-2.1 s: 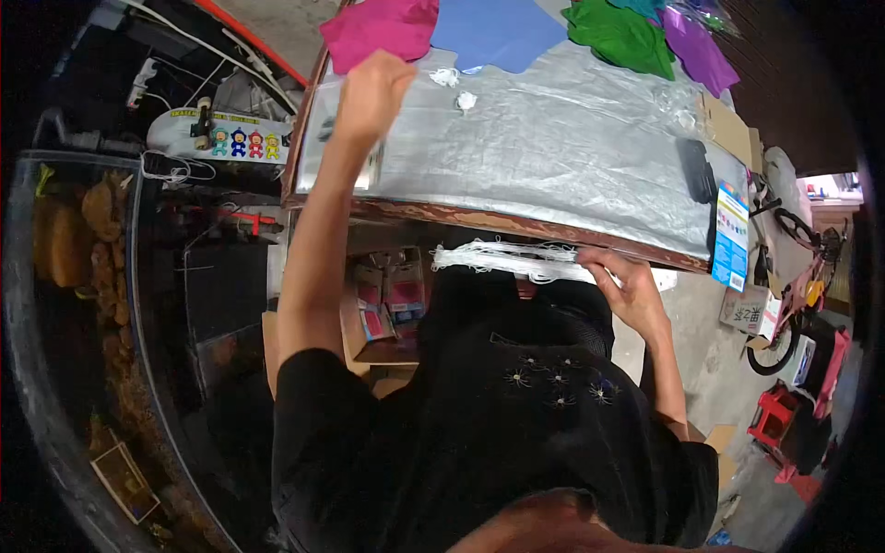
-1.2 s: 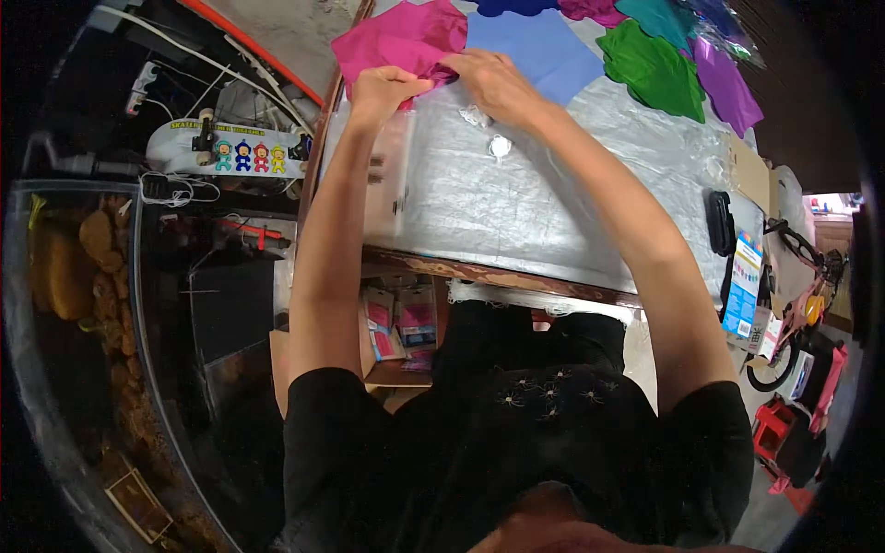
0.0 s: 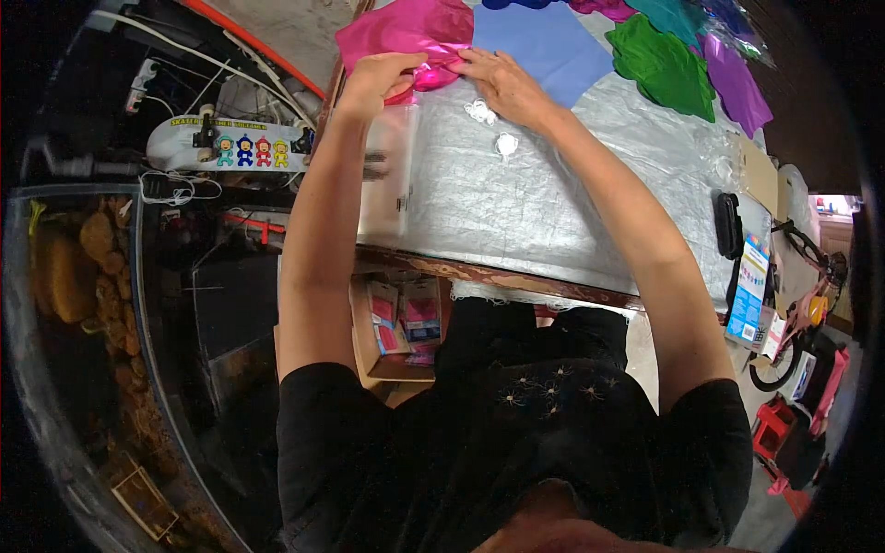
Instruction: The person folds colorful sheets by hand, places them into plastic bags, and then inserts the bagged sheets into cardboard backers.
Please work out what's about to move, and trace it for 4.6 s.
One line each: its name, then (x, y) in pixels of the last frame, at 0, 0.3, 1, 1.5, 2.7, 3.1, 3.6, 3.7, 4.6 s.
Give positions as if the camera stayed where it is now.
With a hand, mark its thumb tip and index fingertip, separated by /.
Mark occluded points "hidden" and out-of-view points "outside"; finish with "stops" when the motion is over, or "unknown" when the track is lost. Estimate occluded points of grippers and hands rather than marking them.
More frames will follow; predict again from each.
pink foil star balloon: (408, 30) (405, 21) (398, 5) (285, 20) (661, 263) (633, 235) (624, 215) stops
left hand: (419, 52)/(421, 64) (409, 36)/(413, 37) (379, 4)/(383, 4) outside (562, 250)/(570, 258) (531, 169)/(536, 157) (501, 119)/(500, 100) (533, 103)/(537, 89) (549, 86)/(533, 71)
right hand: (477, 80)/(454, 61) (468, 75)/(453, 58) (409, 80)/(411, 49) (407, 79)/(409, 46) (689, 232)/(691, 201) (633, 243)/(632, 208) (632, 230)/(628, 195) (631, 231)/(628, 196) (591, 97)/(577, 68)

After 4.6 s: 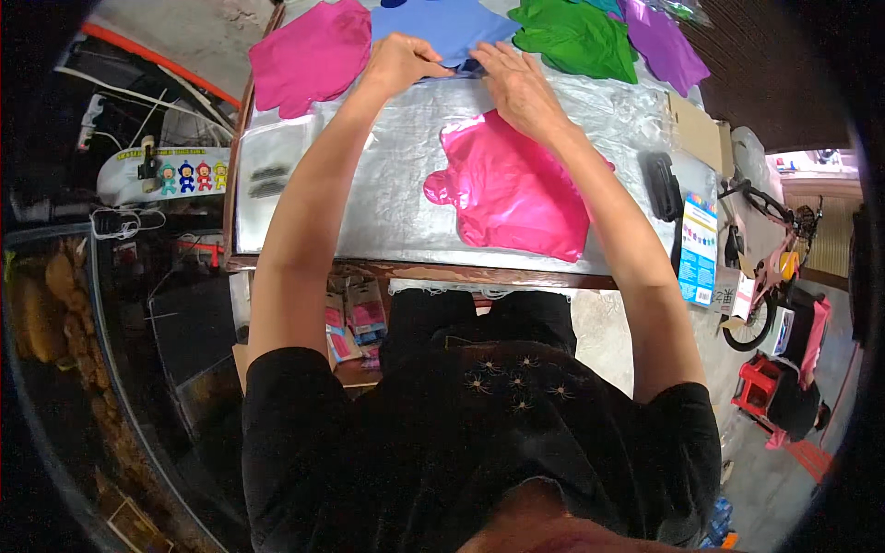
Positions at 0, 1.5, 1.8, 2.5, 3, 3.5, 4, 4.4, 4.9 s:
light blue foil star balloon: (445, 28) outside (422, 30) (560, 176) (513, 160) (517, 190) (524, 166) (530, 172) (530, 172)
left hand: (450, 73)/(434, 61) outside unknown

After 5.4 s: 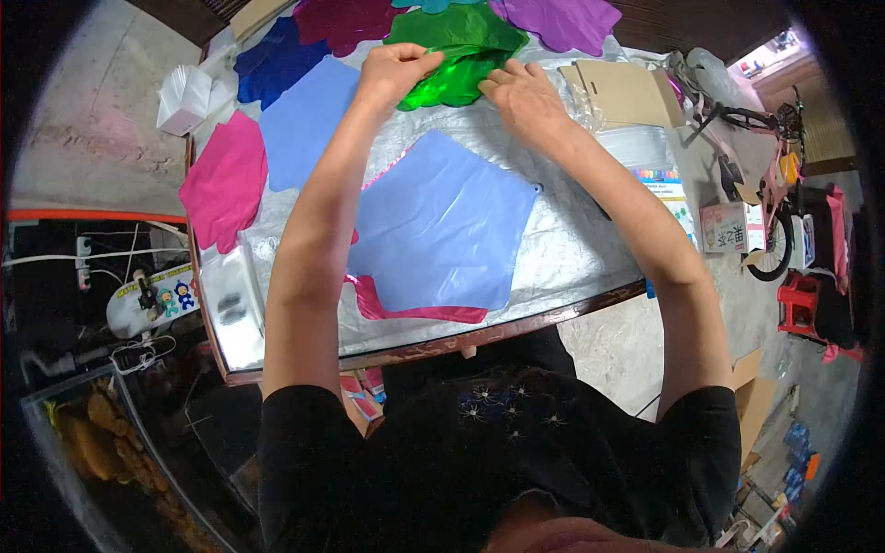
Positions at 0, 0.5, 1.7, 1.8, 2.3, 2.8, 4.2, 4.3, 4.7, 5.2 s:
green foil star balloon: (454, 37) (443, 19) (478, 205) (480, 205) (468, 192) (460, 195) (454, 242) stops
light purple foil star balloon: (560, 21) (560, 21) (560, 21) (560, 21) (560, 21) (560, 21) (560, 21) (570, 8) (563, 7) (559, 1)
left hand: (444, 61)/(435, 66) outside (414, 280)/(428, 277) (393, 267)/(396, 258) (350, 239)/(335, 236) (373, 259)/(351, 237) (567, 43)/(569, 42) (564, 40)/(565, 37) (563, 36)/(548, 28) (561, 27)/(546, 28)
right hand: (507, 101)/(486, 83) (452, 80)/(457, 51) (522, 174)/(519, 172) (524, 183)/(523, 174) (514, 185)/(515, 178) (505, 185)/(506, 179) (681, 187)/(680, 156) (678, 167)/(674, 137) (624, 58)/(608, 30) (611, 57)/(592, 33)

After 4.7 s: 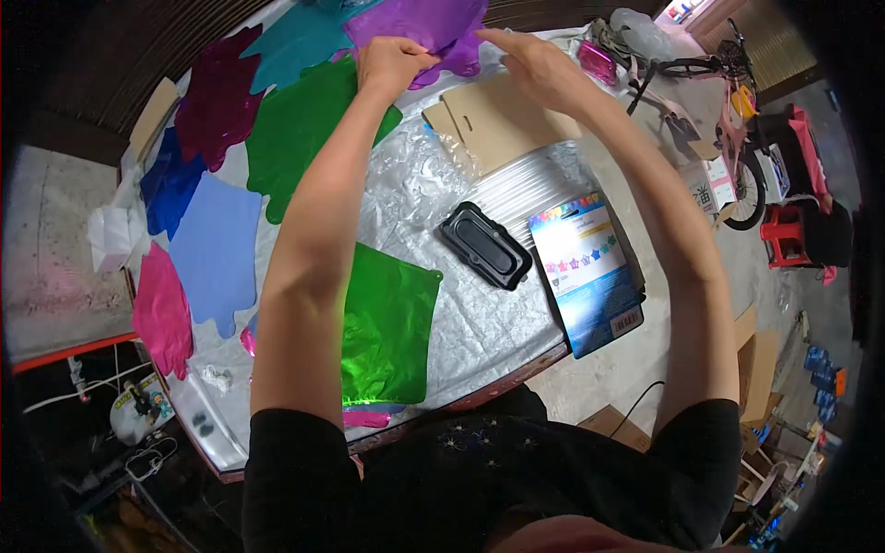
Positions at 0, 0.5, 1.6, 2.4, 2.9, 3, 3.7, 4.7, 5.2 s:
light purple foil star balloon: (422, 28) (417, 22) hidden (373, 330) (386, 301) (381, 301) (376, 290) (341, 333) (341, 333)
left hand: (434, 60)/(418, 55) (430, 50)/(417, 56) outside (291, 371)/(311, 375) (320, 404)/(296, 387) (327, 402)/(297, 382) (333, 403)/(312, 381) (210, 286)/(208, 270) (195, 184)/(192, 172)
right hand: (506, 64)/(478, 38) (497, 65)/(467, 44) (440, 65)/(444, 45) (488, 210)/(427, 222) (428, 278)/(425, 265) (423, 277)/(420, 269) (416, 270)/(420, 264) (398, 371)/(369, 320) (355, 310)/(311, 257)

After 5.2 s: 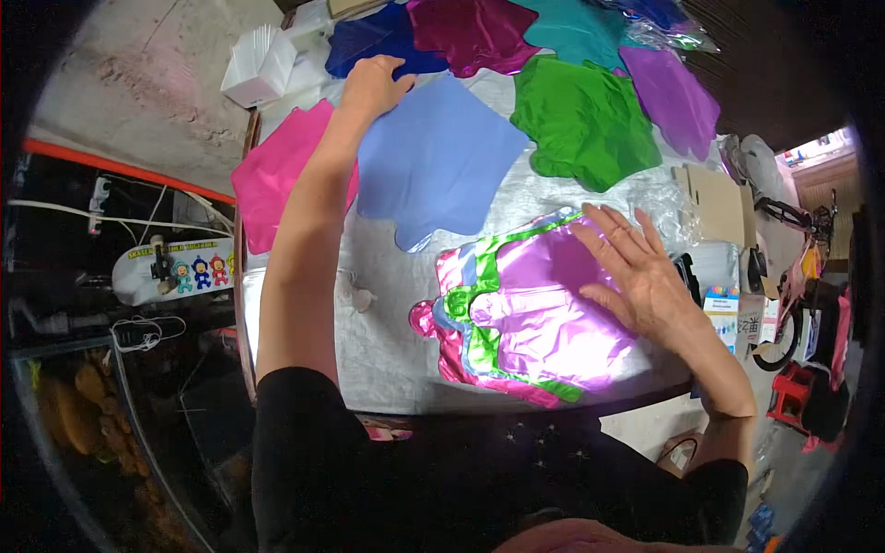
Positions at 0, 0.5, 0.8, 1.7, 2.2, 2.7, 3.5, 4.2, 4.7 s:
dark blue foil star balloon: (380, 39) (378, 41) (386, 40) (388, 41) (376, 24) (465, 98) (614, 294) (578, 277) (566, 291)
left hand: (401, 75)/(402, 63) (399, 69)/(382, 64) (408, 72)/(391, 66) (395, 57)/(380, 60) outside unknown
right hand: (587, 291)/(581, 226) (494, 160)/(468, 120) (435, 90)/(424, 62) (420, 90)/(419, 67) (395, 83)/(401, 74) (397, 80)/(405, 71) (700, 299)/(657, 275) (626, 327)/(631, 335) (630, 353)/(653, 323)

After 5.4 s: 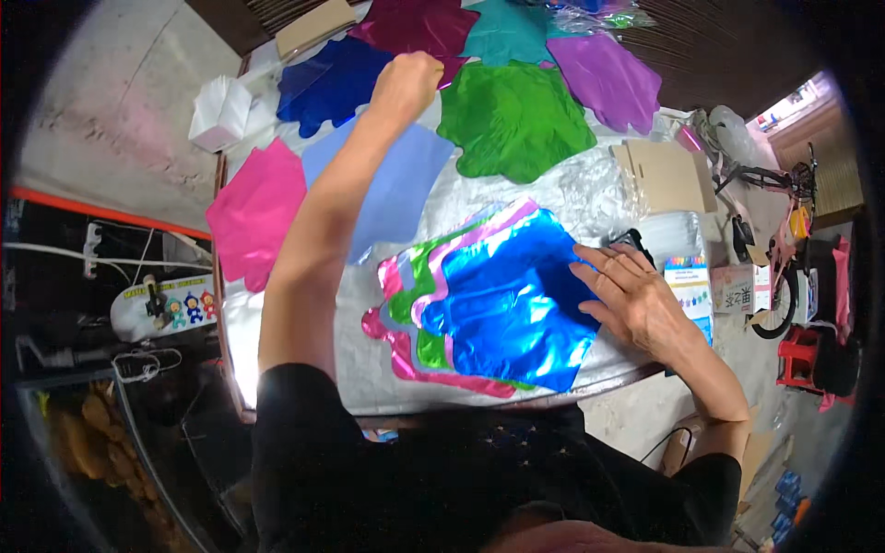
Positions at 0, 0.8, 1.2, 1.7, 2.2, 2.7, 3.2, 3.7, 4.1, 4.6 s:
magenta foil star balloon: (415, 25) (409, 27) (412, 38) (411, 32) (377, 19) (268, 42) (543, 329) (547, 327) (531, 348) (522, 330)
left hand: (435, 78)/(435, 70) (424, 56)/(410, 52) (430, 54)/(411, 52) (420, 46)/(409, 46) outside outside (499, 330)/(517, 327) (431, 374)/(439, 363) (499, 374)/(501, 357) (498, 375)/(501, 359)
right hand: (586, 312)/(576, 268) (536, 121)/(510, 88) (457, 55)/(449, 35) (442, 66)/(438, 52) (438, 64)/(434, 56) (438, 46)/(434, 43) (624, 226)/(576, 237) (599, 313)/(592, 303) (596, 330)/(593, 318) (561, 340)/(553, 299)

